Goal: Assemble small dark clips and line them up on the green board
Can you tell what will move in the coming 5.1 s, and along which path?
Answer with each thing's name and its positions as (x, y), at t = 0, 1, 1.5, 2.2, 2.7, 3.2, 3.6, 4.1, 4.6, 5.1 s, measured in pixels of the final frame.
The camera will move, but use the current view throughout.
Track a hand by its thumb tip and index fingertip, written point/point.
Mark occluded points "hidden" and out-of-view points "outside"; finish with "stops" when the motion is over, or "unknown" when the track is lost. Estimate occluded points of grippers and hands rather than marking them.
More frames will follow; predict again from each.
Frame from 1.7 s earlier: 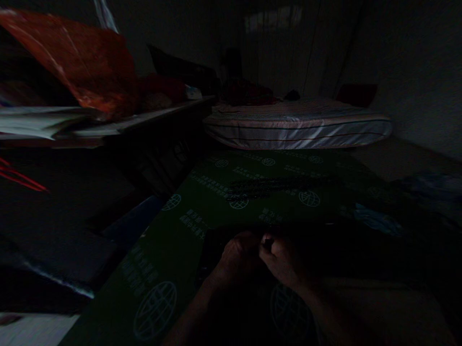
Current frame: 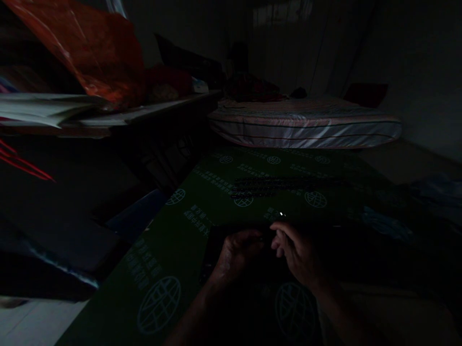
wire keycap puller with black handle: (279, 236) (276, 246) (279, 233) (286, 196) (285, 193) stops
small black keycap: (263, 240) (258, 239) (263, 231) (278, 194) stops
left hand: (263, 245)/(265, 238) (260, 243)/(258, 242) (260, 240)/(259, 229) (262, 249)/(266, 249) (261, 249)/(265, 237) stops
right hand: (279, 235)/(269, 232) (264, 247)/(259, 239) (270, 235)/(264, 229) (281, 200)/(277, 194) (280, 197)/(274, 190) stops

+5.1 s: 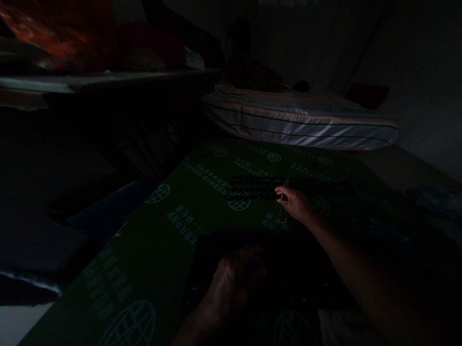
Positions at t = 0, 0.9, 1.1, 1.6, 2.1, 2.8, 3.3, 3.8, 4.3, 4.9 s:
wire keycap puller with black handle: (284, 197) (313, 208) (325, 228) (303, 261) (289, 266) (287, 263) (289, 266) (292, 266) (297, 265) (304, 277)
left hand: (260, 268)/(264, 251) (261, 267)/(266, 254) (261, 265)/(267, 258) (261, 262)/(267, 251) (261, 263)/(268, 252) (273, 278)/(275, 268) (271, 277)/(275, 274) (270, 275)/(273, 277) (275, 271)/(276, 271) (276, 276)/(280, 271)
right hand: (279, 201)/(272, 192) (298, 205)/(291, 198) (305, 225)/(300, 222) (283, 265)/(285, 266) (273, 270)/(278, 276) (277, 266)/(276, 268) (282, 266)/(281, 267) (284, 266)/(284, 267) (282, 265)/(281, 268) (284, 271)/(282, 282)

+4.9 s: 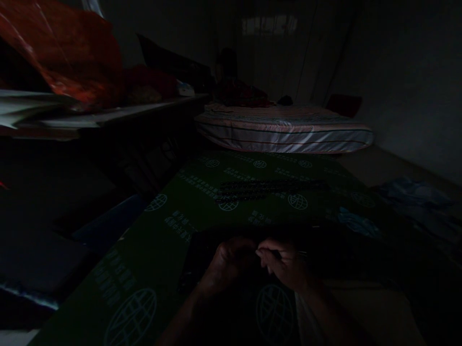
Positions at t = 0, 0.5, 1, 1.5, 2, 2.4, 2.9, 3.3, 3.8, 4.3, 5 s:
wire keycap puller with black handle: (276, 254) (283, 246) (271, 257) (267, 256) (264, 250) (283, 205) (278, 200) stops
small black keycap: hidden (253, 246) (249, 245) (246, 243) (246, 244) (271, 204) (269, 199) stops
left hand: (255, 258)/(259, 254) (253, 251)/(252, 245) (252, 250)/(252, 246) (250, 250)/(247, 244) (247, 246)/(245, 244) (249, 247)/(248, 239) (249, 249)/(250, 242) stops
right hand: (259, 251)/(259, 261) (269, 238)/(260, 227) (258, 254)/(249, 246) (254, 252)/(243, 244) (251, 252)/(244, 250) (272, 208)/(269, 204) (271, 202)/(267, 198) (269, 200)/(266, 196) stops

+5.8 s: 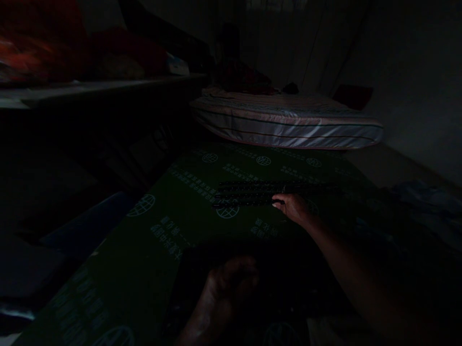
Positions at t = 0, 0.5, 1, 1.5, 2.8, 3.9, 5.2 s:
wire keycap puller with black handle: (282, 202) (282, 202) (297, 203) (332, 234) (279, 272) (289, 272) (301, 281)
left hand: (256, 278)/(257, 268) (257, 279)/(258, 268) (256, 277)/(257, 265) (259, 280)/(258, 265) (258, 277)/(259, 265) (268, 280)/(269, 282) (267, 279)/(273, 276)
right hand: (274, 205)/(271, 199) (274, 206)/(271, 198) (283, 198)/(280, 192) (313, 229)/(314, 231) (268, 277)/(278, 289) (279, 271)/(280, 275) (280, 281)/(277, 288)

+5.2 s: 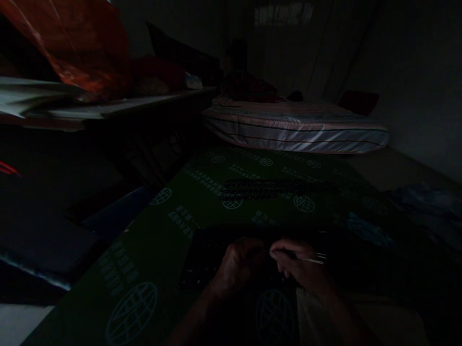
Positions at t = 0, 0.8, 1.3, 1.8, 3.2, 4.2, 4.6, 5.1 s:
wire keycap puller with black handle: (289, 254) (277, 247) (276, 255) (281, 239) (286, 199) stops
small black keycap: hidden (260, 241) (257, 243) (264, 230) (276, 196) stops
left hand: (261, 254)/(267, 253) (261, 247)/(263, 245) (258, 245)/(261, 244) (256, 243)/(255, 233) (260, 247)/(261, 239) stops
right hand: (272, 252)/(270, 260) (275, 243)/(263, 239) (262, 251)/(254, 245) (268, 235)/(261, 229) (278, 199)/(275, 195) stops

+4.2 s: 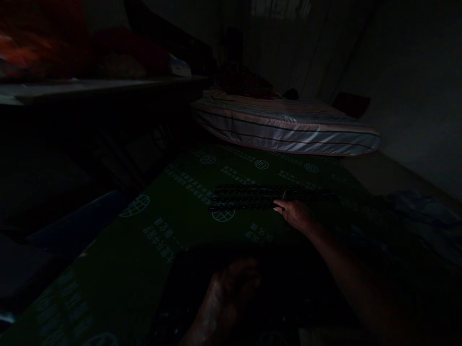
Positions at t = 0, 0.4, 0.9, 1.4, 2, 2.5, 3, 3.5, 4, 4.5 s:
wire keycap puller with black handle: (284, 209) (284, 209) (283, 209) (305, 207) (345, 257) (331, 289) (300, 284) (287, 283) (286, 277) (288, 266)
left hand: (258, 279)/(259, 266) (257, 281)/(259, 267) (258, 279)/(259, 265) (258, 278)/(259, 265) (259, 279)/(259, 263) (261, 278)/(260, 263) (260, 279)/(260, 262) (260, 279)/(262, 264) (268, 295)/(273, 289) (278, 280)/(278, 268)
right hand: (276, 209)/(273, 202) (276, 210)/(273, 203) (276, 210)/(273, 203) (292, 204)/(289, 198) (321, 247)/(319, 247) (309, 283)/(310, 292) (280, 282)/(283, 290) (273, 284)/(278, 297) (276, 277)/(273, 281) (280, 266)/(276, 264)

